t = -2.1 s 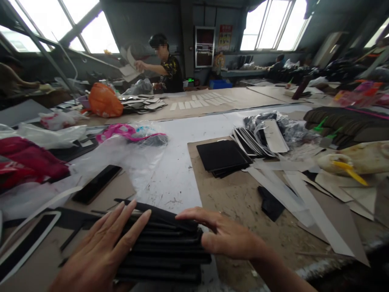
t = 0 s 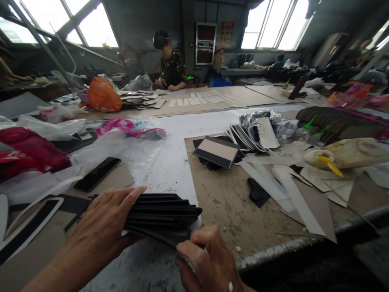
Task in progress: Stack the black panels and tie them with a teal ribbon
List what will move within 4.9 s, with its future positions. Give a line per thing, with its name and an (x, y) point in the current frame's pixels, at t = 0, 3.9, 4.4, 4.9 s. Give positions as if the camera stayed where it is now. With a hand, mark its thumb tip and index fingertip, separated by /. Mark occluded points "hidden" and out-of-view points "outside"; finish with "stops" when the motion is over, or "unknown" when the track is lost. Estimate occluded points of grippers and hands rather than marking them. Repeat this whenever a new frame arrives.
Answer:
stack of black panels: (159, 217) (159, 222) (169, 195) (156, 222)
left hand: (137, 228)/(144, 192) (130, 218)/(145, 188) (142, 199)/(159, 161) (116, 232)/(140, 216)

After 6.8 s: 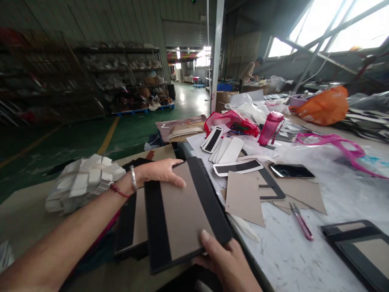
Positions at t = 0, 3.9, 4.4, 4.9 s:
stack of black panels: (182, 213) (140, 211) stops
teal ribbon: (100, 255) (75, 215) (79, 231) outside
left hand: (182, 186)/(187, 169) (84, 247)/(94, 243) (70, 233)/(81, 232) (100, 225)/(91, 230)
right hand: (206, 231)/(199, 226) (197, 164)/(199, 171) unknown

